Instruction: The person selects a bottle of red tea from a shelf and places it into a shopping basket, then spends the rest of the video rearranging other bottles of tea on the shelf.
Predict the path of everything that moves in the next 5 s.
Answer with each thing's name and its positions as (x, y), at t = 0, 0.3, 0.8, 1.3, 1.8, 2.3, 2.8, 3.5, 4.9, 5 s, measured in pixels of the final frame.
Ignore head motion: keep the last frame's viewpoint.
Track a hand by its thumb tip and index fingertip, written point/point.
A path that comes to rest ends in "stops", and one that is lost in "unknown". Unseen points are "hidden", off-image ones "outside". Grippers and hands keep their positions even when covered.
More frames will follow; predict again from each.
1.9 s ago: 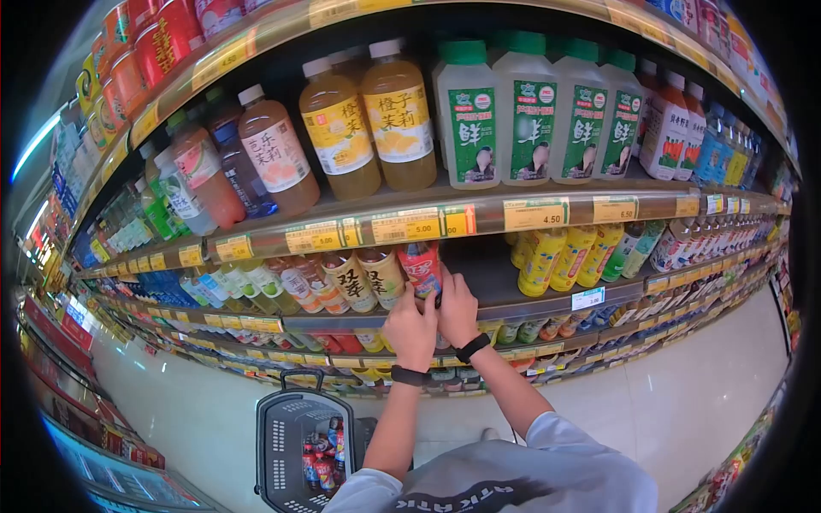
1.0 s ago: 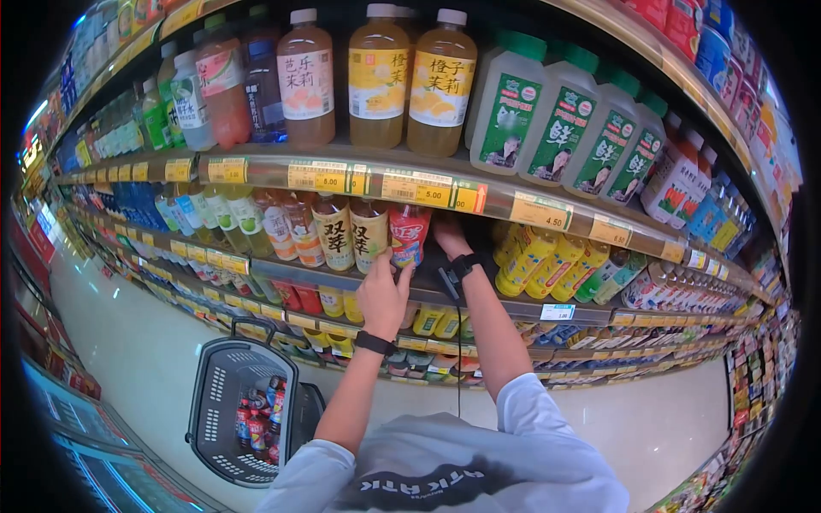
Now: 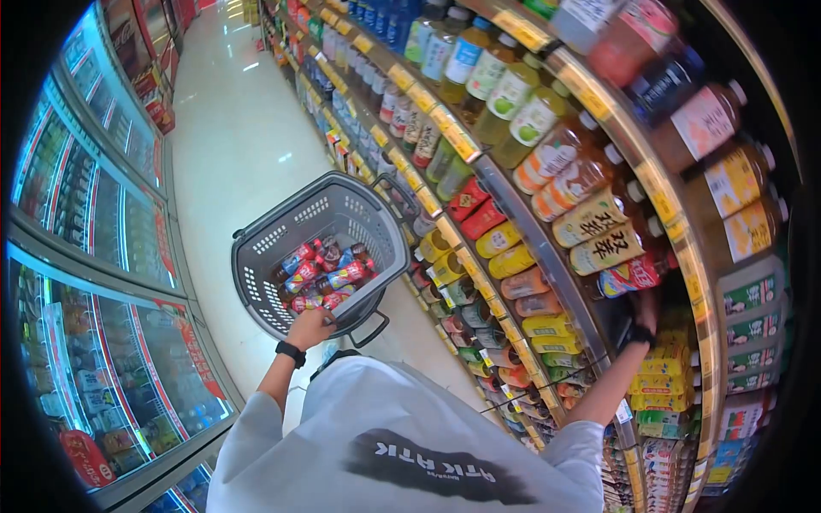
red iced tea bottle: hidden hidden hidden (322, 289) (447, 380) (630, 343) (642, 303) (641, 307) hidden hidden
left hand: (334, 327)/(332, 320) (319, 307)/(319, 302) (330, 318)/(332, 318) (335, 298)/(332, 296) (466, 404)/(468, 390) (620, 389)/(654, 355) (607, 357)/(627, 323) (611, 361)/(621, 318) (321, 296)/(318, 293) (324, 298)/(321, 294)
right hand: (645, 283)/(646, 273) (599, 341)/(601, 332) (340, 342)/(340, 338) (337, 338)/(342, 323) (417, 389)/(433, 348) (620, 331)/(647, 337) (612, 315)/(640, 312) (617, 314)/(640, 312) (334, 318)/(338, 301) (324, 311)/(329, 296)

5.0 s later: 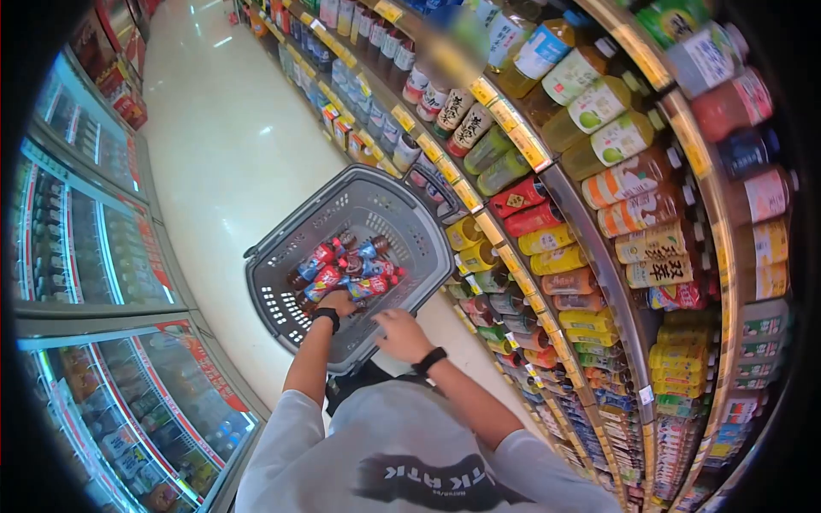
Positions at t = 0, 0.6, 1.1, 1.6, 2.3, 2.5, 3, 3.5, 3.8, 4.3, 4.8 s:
red iced tea bottle: hidden (336, 307) (365, 303) (486, 346) (669, 377) (663, 354) (674, 316) stops
left hand: (356, 307)/(351, 302) (358, 308)/(351, 299) (368, 312)/(366, 306) (464, 396)/(465, 376) (636, 387)/(645, 376) (640, 371)/(645, 358) (648, 358)/(664, 335) (608, 361)/(622, 344) (434, 371)/(449, 350) (342, 297)/(339, 286) (330, 306)/(323, 295)
right hand: (376, 338)/(377, 318) (365, 333)/(375, 327) (364, 335)/(374, 330) (470, 365)/(443, 365) (655, 371)/(679, 356) (655, 353)/(685, 337) (655, 331)/(673, 318) (658, 335)/(672, 329) (556, 368)/(562, 358) (381, 337)/(379, 321) (358, 336)/(363, 327)

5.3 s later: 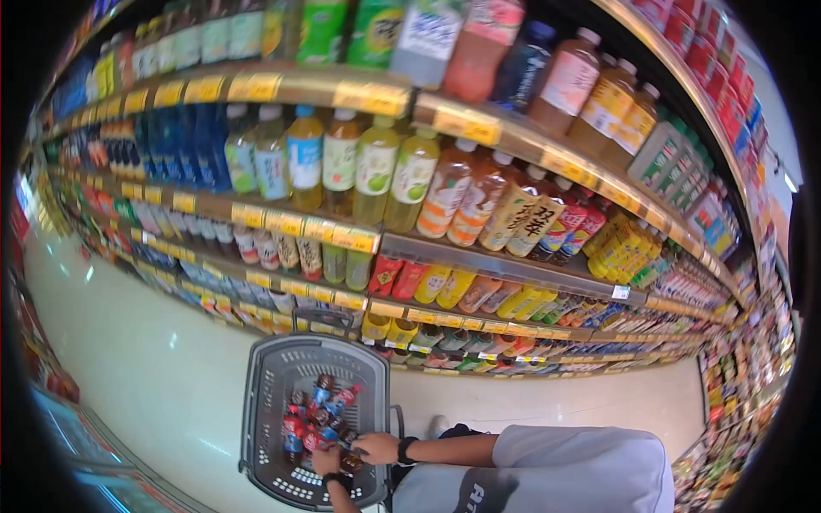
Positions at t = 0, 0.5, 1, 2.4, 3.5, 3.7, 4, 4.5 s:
red iced tea bottle: (322, 448) (419, 395) (560, 313) (576, 283) (579, 268) (578, 269) (579, 267) (585, 272)
left hand: (337, 445)/(331, 444) (439, 418)/(431, 405) (565, 345)/(567, 327) (581, 310)/(583, 294) (584, 294)/(588, 283) (582, 293)/(586, 281) (582, 293)/(586, 281) (587, 302)/(591, 289)
right hand: (362, 458)/(355, 449) (486, 371)/(475, 365) (559, 207)/(558, 199) (579, 218)/(574, 204) (559, 253)/(573, 222) (557, 248)/(571, 219) (554, 244)/(565, 214) (553, 240)/(566, 212)

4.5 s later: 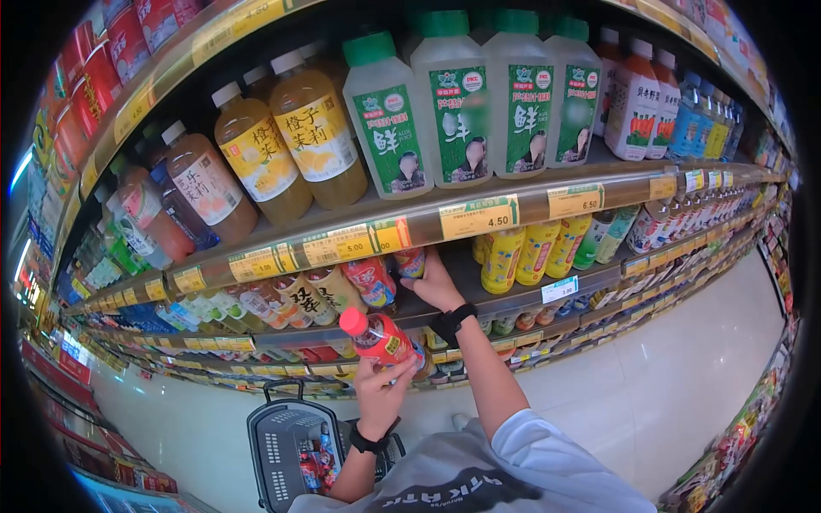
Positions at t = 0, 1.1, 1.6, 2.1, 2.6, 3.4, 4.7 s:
red iced tea bottle: (384, 342) (417, 274) (416, 267) stops
red iced tea bottle: hidden hidden hidden hidden hidden (314, 477) (298, 486)
left hand: (414, 369)/(412, 355) (438, 306)/(442, 285) (423, 301)/(429, 274) (420, 299)/(424, 277) (402, 408)/(403, 398) (323, 468)/(318, 461) (301, 510)/(317, 509)
right hand: (400, 280)/(415, 233) (434, 317)/(438, 274) (424, 301)/(430, 258) (419, 296)/(425, 259) (430, 317)/(434, 284) (326, 480)/(318, 473) (337, 488)/(333, 484)

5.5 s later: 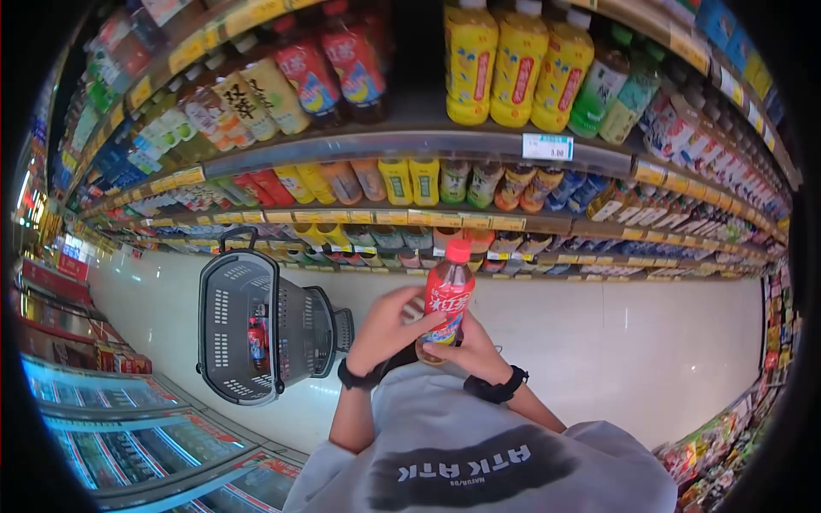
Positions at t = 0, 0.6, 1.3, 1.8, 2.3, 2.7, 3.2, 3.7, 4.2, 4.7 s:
red iced tea bottle: (446, 303) (400, 243) (286, 135) (250, 137) (256, 112) (287, 96) (331, 96) (346, 92) (346, 63) (352, 68)
left hand: (440, 318)/(433, 299) (408, 273)/(387, 231) (323, 159)/(304, 113) (295, 161)/(274, 113) (305, 142)/(275, 98) (332, 126)/(299, 79) (356, 116)/(326, 69) (372, 111)/(337, 69) (369, 75)/(322, 58) (365, 108)/(346, 94)
right hand: (426, 347)/(433, 304) (397, 284)/(410, 244) (357, 153)/(355, 99) (354, 110)/(378, 70) (362, 94)/(383, 61) (388, 97)/(395, 63) (363, 119)/(369, 77) (368, 115)/(376, 73) (367, 112)/(383, 79) (360, 110)/(381, 82)

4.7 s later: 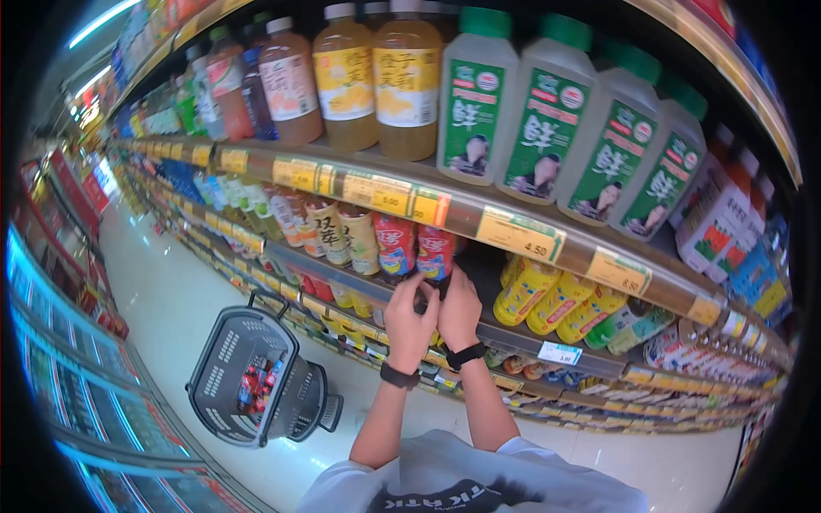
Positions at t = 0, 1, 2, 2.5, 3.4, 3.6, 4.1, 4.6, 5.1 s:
red iced tea bottle: hidden (245, 385) (245, 385) (245, 385) (245, 385) (246, 387) (233, 378) (257, 397) (385, 478)
left hand: (433, 295)/(422, 275) (283, 371)/(285, 365) (429, 332)/(432, 287) (398, 350)/(405, 316) (263, 382)/(257, 371) (264, 383)/(260, 373) (231, 382)/(229, 369) (245, 399)/(242, 386) (368, 494)/(384, 494)
right hand: (427, 285)/(452, 264) (495, 225)/(484, 218) (502, 190)/(493, 189) (514, 197)/(507, 196) (259, 389)/(261, 385) (254, 410)/(254, 404) (263, 419)/(265, 414) (274, 417)/(273, 382) (374, 486)/(391, 454)

